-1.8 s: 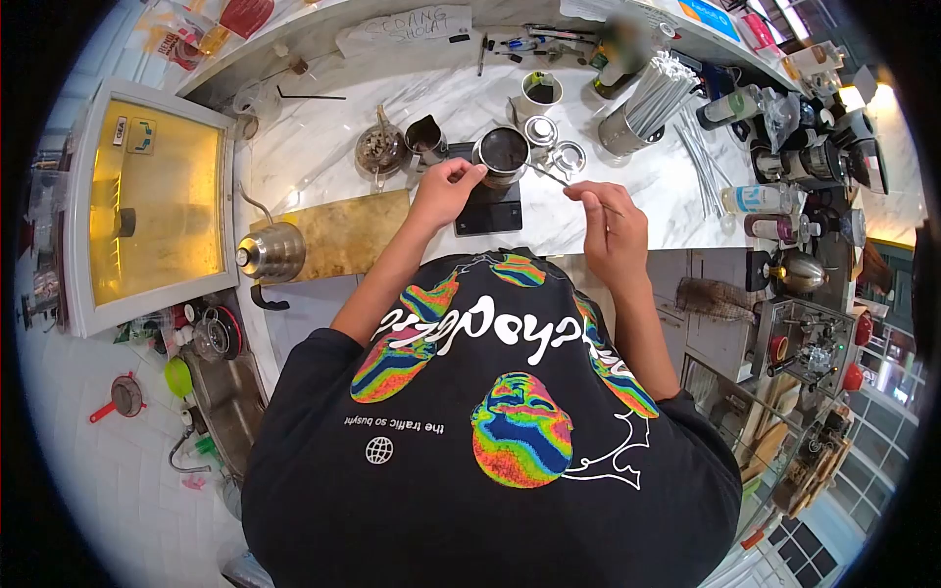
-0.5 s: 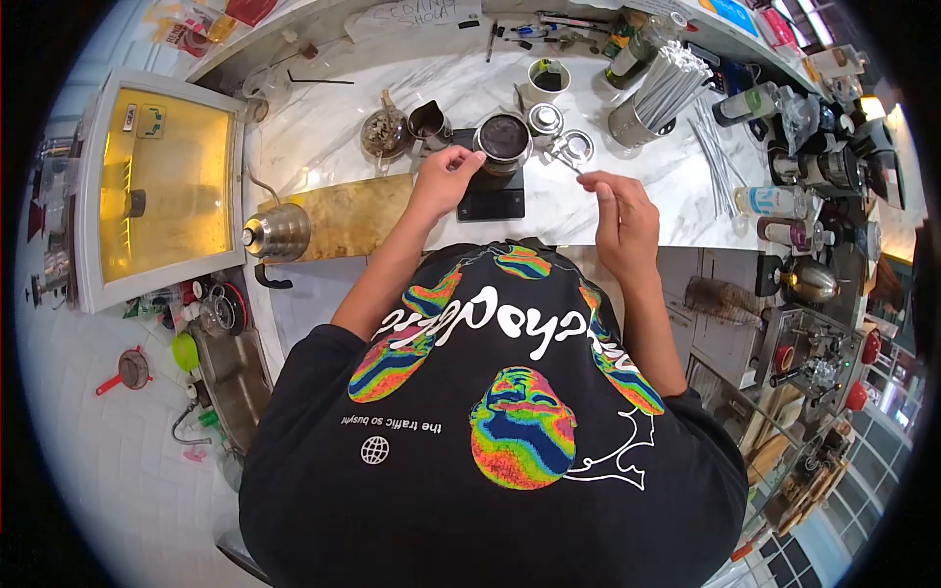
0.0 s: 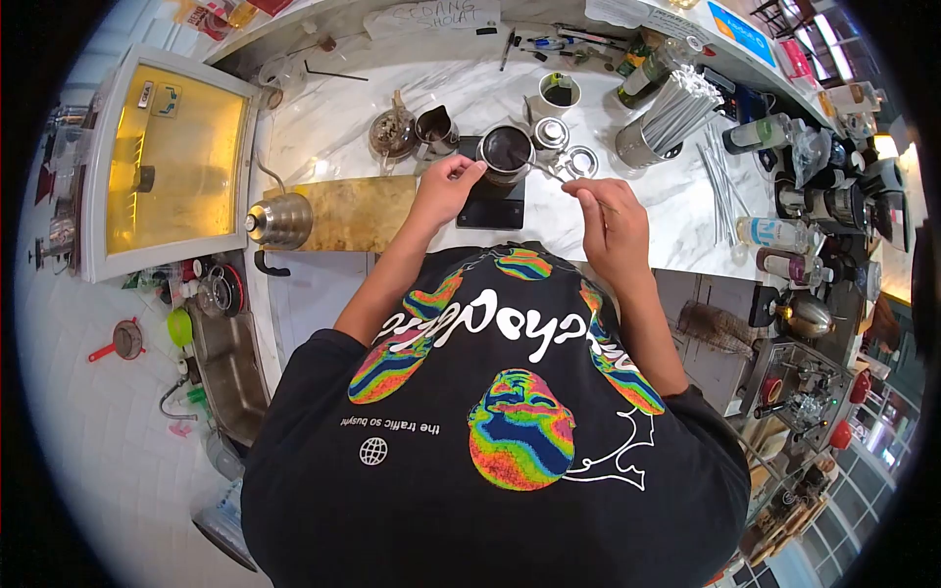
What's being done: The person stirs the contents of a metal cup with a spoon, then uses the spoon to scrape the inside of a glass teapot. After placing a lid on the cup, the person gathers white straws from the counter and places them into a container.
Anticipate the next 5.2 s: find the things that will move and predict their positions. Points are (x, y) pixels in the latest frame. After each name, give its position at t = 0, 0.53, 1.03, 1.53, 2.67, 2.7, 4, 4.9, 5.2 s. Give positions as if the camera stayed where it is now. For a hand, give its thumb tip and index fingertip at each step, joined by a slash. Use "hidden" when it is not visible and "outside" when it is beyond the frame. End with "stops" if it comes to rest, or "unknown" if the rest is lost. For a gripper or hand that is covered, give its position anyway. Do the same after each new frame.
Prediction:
long metal bar spoon: (562, 181) (579, 176) (574, 182) (572, 165) (576, 158) (578, 159) (581, 166) (575, 164) (571, 166)
right hand: (579, 189)/(574, 185) (591, 185)/(587, 181) (592, 188)/(588, 184) (585, 173)/(582, 171) (593, 162)/(587, 163) (595, 161)/(589, 162) (598, 169)/(591, 168) (592, 165)/(585, 167) (588, 171)/(582, 173)

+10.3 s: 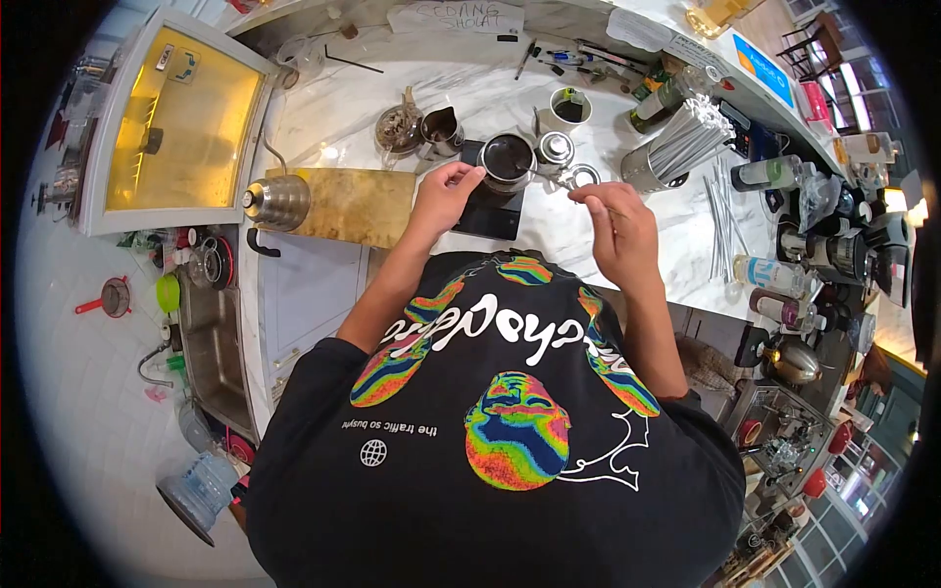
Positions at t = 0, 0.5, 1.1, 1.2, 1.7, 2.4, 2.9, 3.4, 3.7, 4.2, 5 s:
long metal bar spoon: (569, 188) (574, 182) (593, 190) (611, 183) (533, 97) (460, 99) (461, 74) stops
round metal lid: (584, 176) (584, 176) (584, 176) (584, 176) (584, 176) (584, 176) (584, 176) (584, 176) (583, 181) (560, 252) (582, 214)
left hand: (482, 167)/(479, 174) (481, 167)/(480, 175) (468, 168)/(470, 167) (459, 175)/(462, 172) (392, 197)/(397, 194) (346, 222)/(353, 217) (360, 223)/(366, 220) (392, 220)/(396, 219) (435, 224)/(440, 222) (481, 258)/(480, 257) (483, 234)/(485, 232)
right hand: (587, 195)/(580, 194) (593, 188)/(586, 186) (622, 196)/(601, 197) (655, 190)/(624, 189) (615, 77)/(585, 84) (463, 61)/(469, 77) (474, 65)/(481, 75) (601, 148)/(600, 147) (582, 187)/(595, 168) (552, 273)/(565, 246) (595, 220)/(590, 203)

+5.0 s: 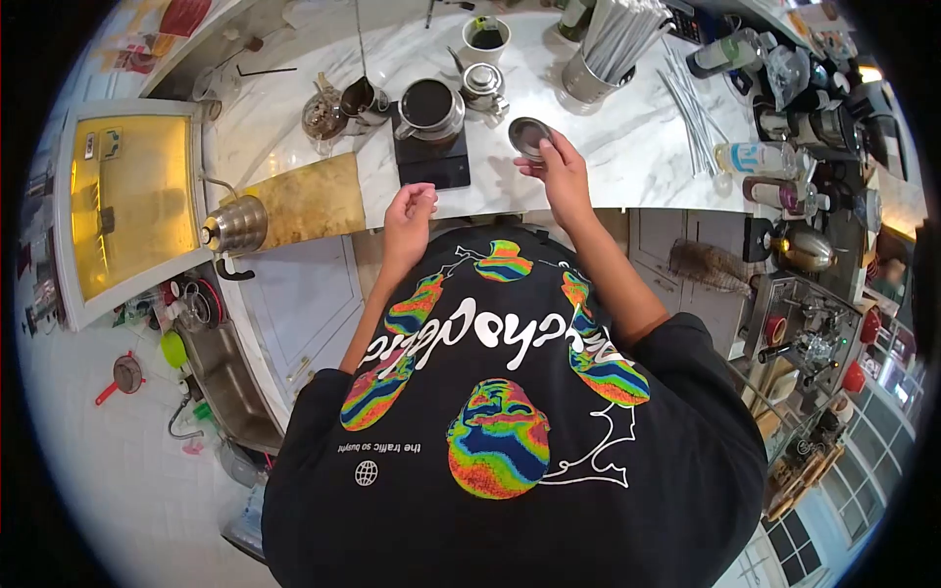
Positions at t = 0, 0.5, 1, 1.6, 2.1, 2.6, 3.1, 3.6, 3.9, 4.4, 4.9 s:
round metal lid: (529, 138) (433, 95) (425, 104) stops
white wrapped straw: hidden hidden hidden hidden hidden hidden hidden hidden hidden (676, 128) (701, 115)
left hand: (429, 188)/(433, 186) (385, 168)/(390, 165) (372, 164)/(376, 161) (431, 172)/(432, 169) (620, 164)/(615, 162) (664, 154)/(658, 153) (674, 135)/(659, 133) (673, 125)/(659, 124) (671, 128)/(657, 126) (679, 126)/(668, 126) (704, 124)/(696, 123)
right hand: (543, 140)/(533, 123) (445, 117)/(432, 85) (424, 135)/(418, 106) (525, 147)/(530, 119) (699, 135)/(708, 125) (701, 146)/(699, 142) (696, 143)/(691, 136) (688, 139)/(687, 136) (690, 136)/(689, 136) (695, 135)/(696, 136) (709, 138)/(708, 135)

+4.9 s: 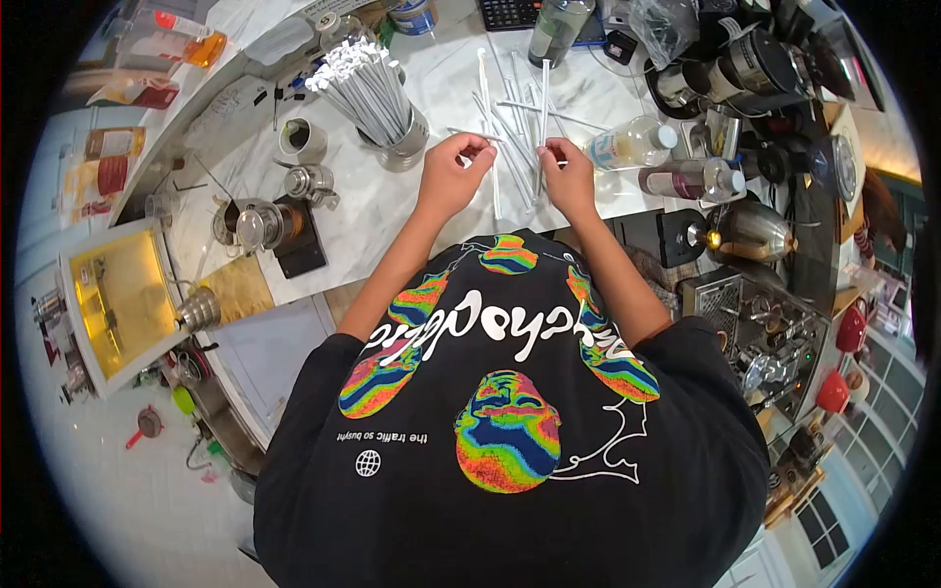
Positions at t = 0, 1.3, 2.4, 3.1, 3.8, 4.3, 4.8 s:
white wrapped straw: (543, 129) (402, 51) hidden (405, 120) hidden hidden hidden
white wrapped straw: (490, 135) (348, 161) (403, 165) (457, 176) (494, 127) (494, 130) (530, 141)
left hand: (493, 146)/(489, 147) (357, 182)/(352, 181) (358, 165)/(351, 157) (358, 152)/(350, 144) (380, 115)/(369, 113) (389, 109)/(380, 110) (386, 138)/(360, 127)
right hand: (540, 147)/(546, 142) (389, 88)/(397, 71) (435, 158)/(442, 141) (485, 187)/(485, 179) (491, 154)/(492, 148) (492, 159)/(493, 153) (525, 164)/(526, 160)

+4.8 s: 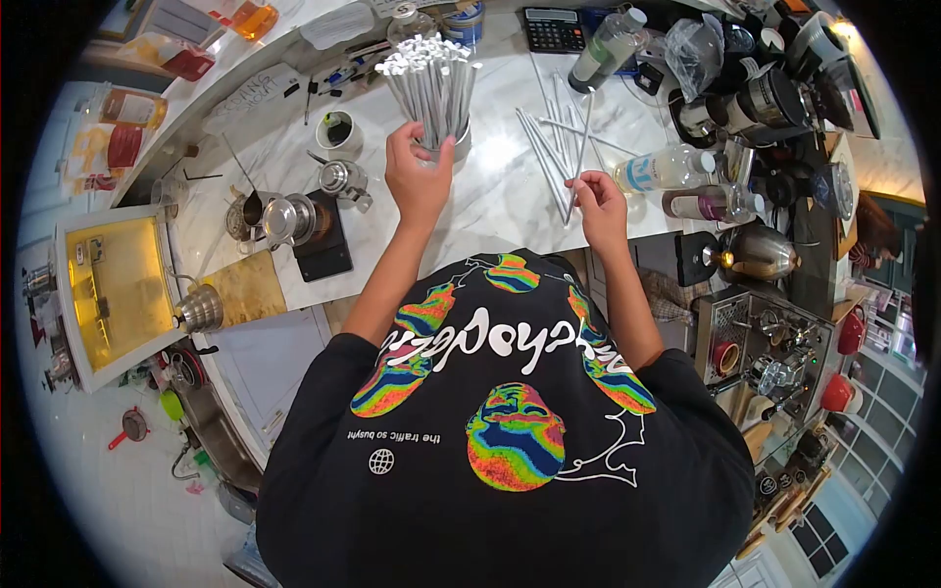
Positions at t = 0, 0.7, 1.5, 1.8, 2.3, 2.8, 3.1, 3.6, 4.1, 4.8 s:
white wrapped straw: (579, 159) (612, 169) (588, 157) (523, 99) (466, 103) hidden hidden hidden hidden hidden
white wrapped straw: hidden (545, 173) (507, 172) (440, 192) (391, 197) hidden hidden hidden hidden hidden
left hand: (449, 138)/(423, 123) (551, 166)/(531, 164) (512, 173)/(504, 179) (450, 198)/(441, 199) (400, 203)/(391, 203) (415, 121)/(403, 109) (408, 152)/(398, 146) (403, 136)/(393, 129) (430, 115)/(400, 73) (415, 98)/(397, 71)
right hand: (577, 179)/(576, 176) (615, 193)/(613, 183) (591, 180)/(589, 174) (522, 130)/(522, 127) (480, 163)/(486, 144) (507, 172)/(511, 161) (478, 138)/(485, 125) (446, 102)/(452, 98) (442, 93)/(457, 66) (430, 87)/(434, 63)

